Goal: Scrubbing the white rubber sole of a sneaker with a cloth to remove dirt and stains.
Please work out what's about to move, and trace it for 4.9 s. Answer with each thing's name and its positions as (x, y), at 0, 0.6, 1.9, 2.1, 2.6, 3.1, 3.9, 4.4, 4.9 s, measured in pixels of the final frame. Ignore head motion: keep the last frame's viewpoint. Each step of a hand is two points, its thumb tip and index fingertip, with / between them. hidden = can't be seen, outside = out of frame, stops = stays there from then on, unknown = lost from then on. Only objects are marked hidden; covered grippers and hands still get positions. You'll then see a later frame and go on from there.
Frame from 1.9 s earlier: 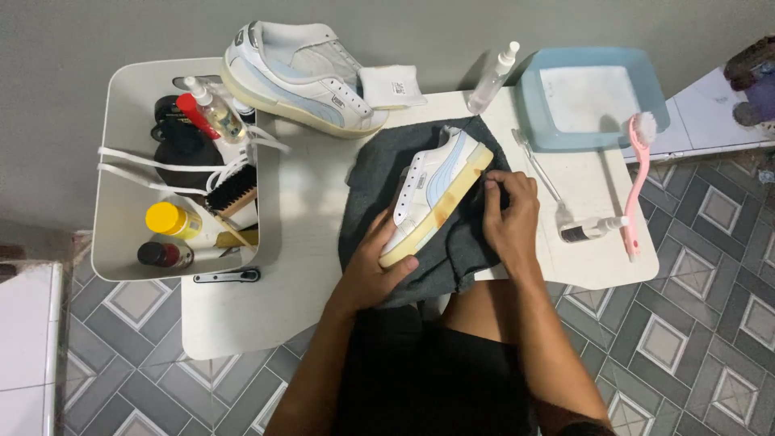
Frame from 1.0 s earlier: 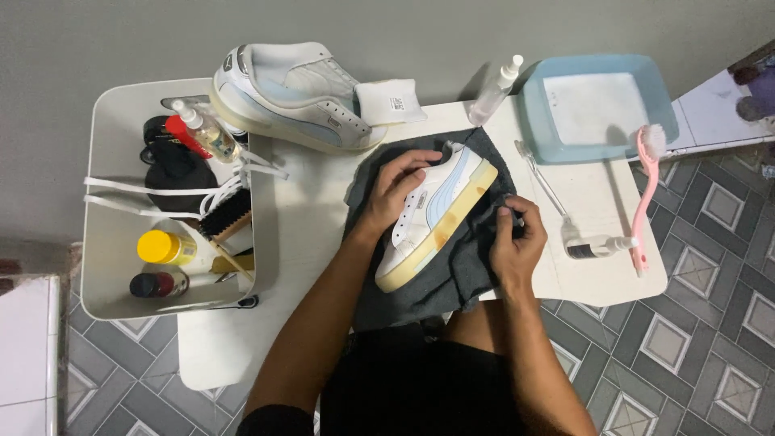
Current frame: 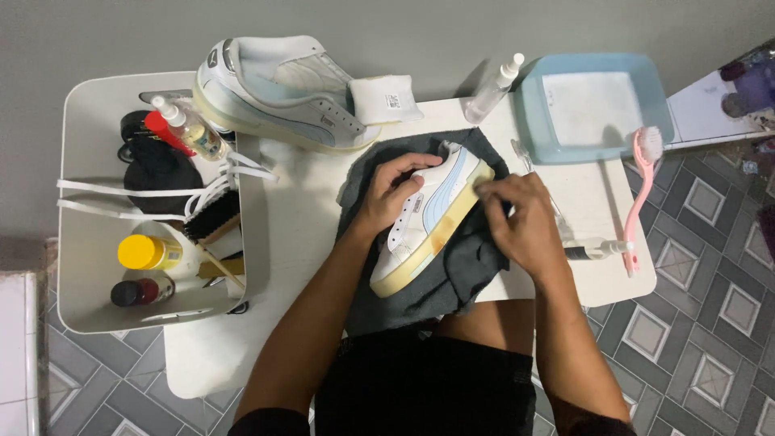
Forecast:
right hand: (487, 197)/(474, 192) (494, 193)/(484, 188) (491, 193)/(482, 189) (500, 187)/(489, 184) (496, 194)/(487, 187) (500, 193)/(488, 186) (493, 196)/(480, 190) stops

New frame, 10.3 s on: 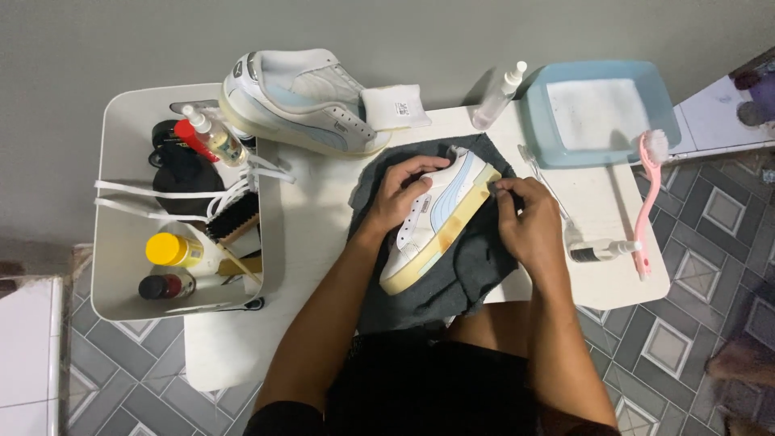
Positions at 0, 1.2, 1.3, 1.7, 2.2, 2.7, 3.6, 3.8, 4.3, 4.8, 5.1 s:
right hand: (502, 191)/(494, 188) (500, 196)/(492, 192) (494, 197)/(487, 194) (499, 194)/(490, 190) (501, 196)/(492, 191) (497, 194)/(489, 190) (502, 219)/(496, 217) (533, 235)/(536, 223) (507, 237)/(501, 225) (496, 235)/(486, 232) (497, 234)/(487, 235)

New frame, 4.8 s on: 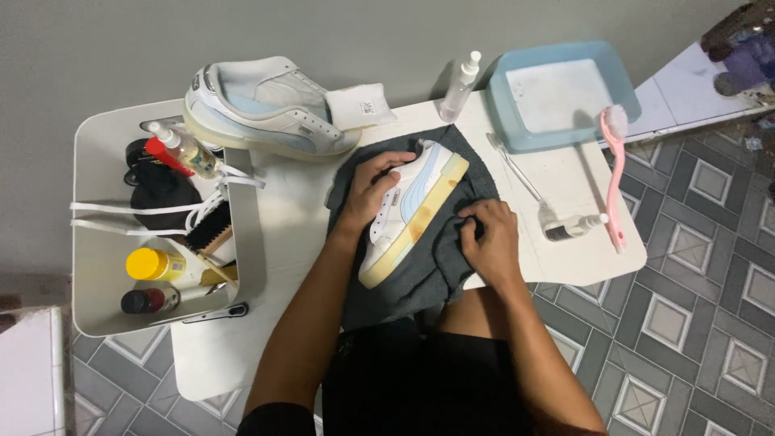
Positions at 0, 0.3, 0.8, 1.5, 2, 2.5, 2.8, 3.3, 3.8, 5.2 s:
clear toothbrush: (518, 173) (518, 173) (518, 173) (518, 173) (518, 173) (518, 173) (518, 173) (518, 173) (518, 173) (526, 153)
right hand: (470, 221)/(460, 219) (470, 220)/(461, 222) (474, 224)/(463, 224) (474, 225)/(462, 225) (474, 225)/(462, 223) (465, 225)/(460, 224) (464, 222)/(459, 222) (485, 214)/(481, 209) (500, 193)/(511, 164) (522, 165)/(525, 152)

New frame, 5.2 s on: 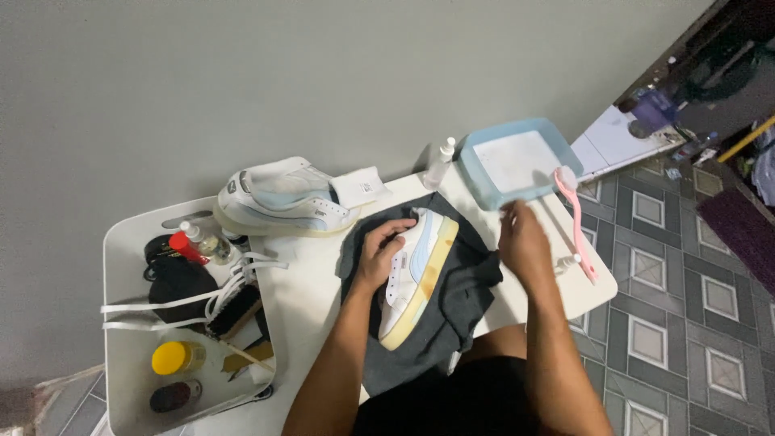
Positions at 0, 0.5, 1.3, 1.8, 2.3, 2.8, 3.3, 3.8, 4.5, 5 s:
clear toothbrush: (503, 211) (491, 155) (486, 219) (451, 291) (457, 273) (474, 247) (461, 269) (445, 298) (470, 247) (460, 263)
right hand: (503, 222)/(504, 212) (500, 166)/(496, 162) (491, 236)/(487, 223) (459, 296)/(455, 295) (465, 280)/(458, 283) (481, 260)/(478, 259) (468, 275)/(460, 273) (456, 300)/(450, 300) (478, 260)/(474, 259) (473, 269)/(463, 269)

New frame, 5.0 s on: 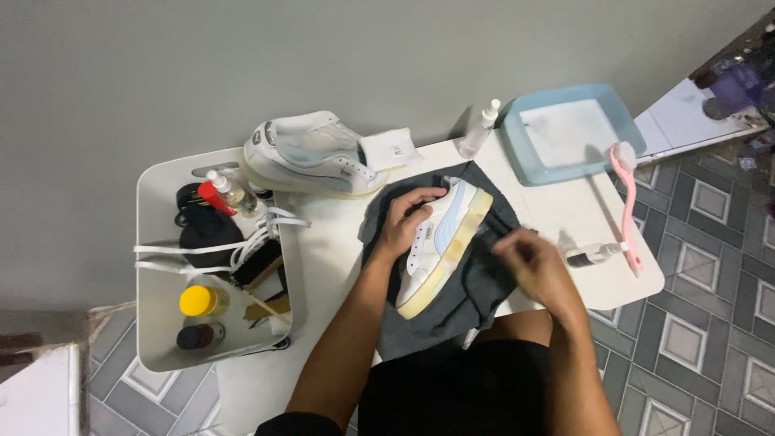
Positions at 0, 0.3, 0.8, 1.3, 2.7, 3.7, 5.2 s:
clear toothbrush: (489, 240) (507, 226) (483, 253) (464, 274) (470, 270) (501, 227) (474, 260)
right hand: (502, 248)/(492, 247) (514, 240)/(510, 239) (491, 260)/(484, 259) (479, 282)/(475, 280) (485, 283)/(480, 280) (508, 242)/(502, 240) (482, 267)/(478, 267)

